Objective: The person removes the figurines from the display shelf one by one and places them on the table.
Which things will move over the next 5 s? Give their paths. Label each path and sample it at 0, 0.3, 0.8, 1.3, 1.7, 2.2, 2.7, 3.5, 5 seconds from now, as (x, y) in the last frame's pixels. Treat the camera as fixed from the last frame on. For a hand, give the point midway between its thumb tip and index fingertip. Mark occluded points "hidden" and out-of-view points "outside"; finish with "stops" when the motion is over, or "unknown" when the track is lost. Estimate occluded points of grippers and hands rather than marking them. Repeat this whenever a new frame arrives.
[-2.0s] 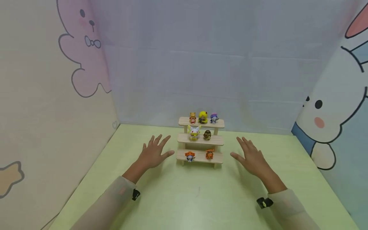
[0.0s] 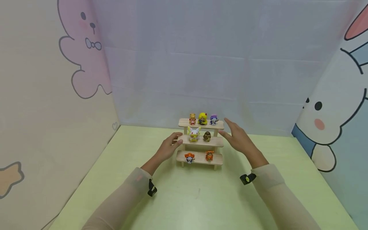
purple figurine: (214, 120) (214, 120) (214, 120) (214, 119) (214, 119) (216, 120) (222, 120) (233, 123) (237, 141)
right hand: (221, 124) (219, 120) (217, 115) (213, 117) (212, 118) (214, 117) (219, 118) (232, 121) (235, 139)

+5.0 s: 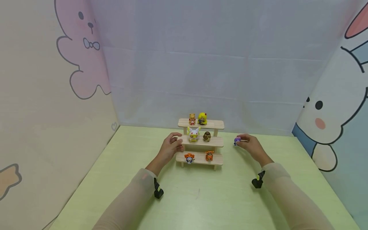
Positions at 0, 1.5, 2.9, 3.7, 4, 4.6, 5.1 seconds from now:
right hand: (235, 139) (236, 141) (227, 124) (218, 118) (217, 117) (207, 116) (202, 115)

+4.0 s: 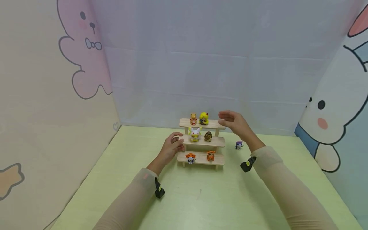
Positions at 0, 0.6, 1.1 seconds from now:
right hand: (218, 117) (208, 116) (203, 115)

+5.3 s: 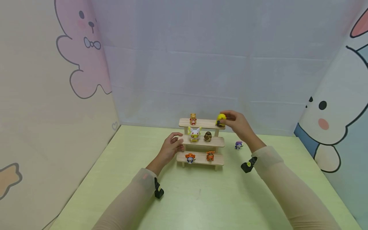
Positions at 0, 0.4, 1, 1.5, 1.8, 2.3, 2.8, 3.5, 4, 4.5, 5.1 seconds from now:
yellow and black figurine: (221, 119) (226, 121) (235, 124) (242, 129) (245, 131) (249, 134) (252, 138) (252, 143) stops
right hand: (220, 117) (224, 118) (233, 121) (240, 125) (243, 128) (249, 131) (251, 134) (251, 140) stops

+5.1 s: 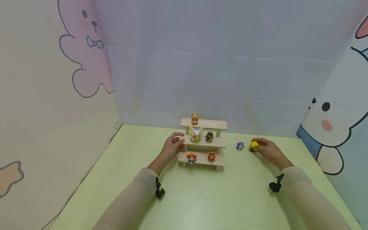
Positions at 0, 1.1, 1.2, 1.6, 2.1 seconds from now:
right hand: (252, 143) (254, 136) (254, 135) (251, 128) (237, 122)

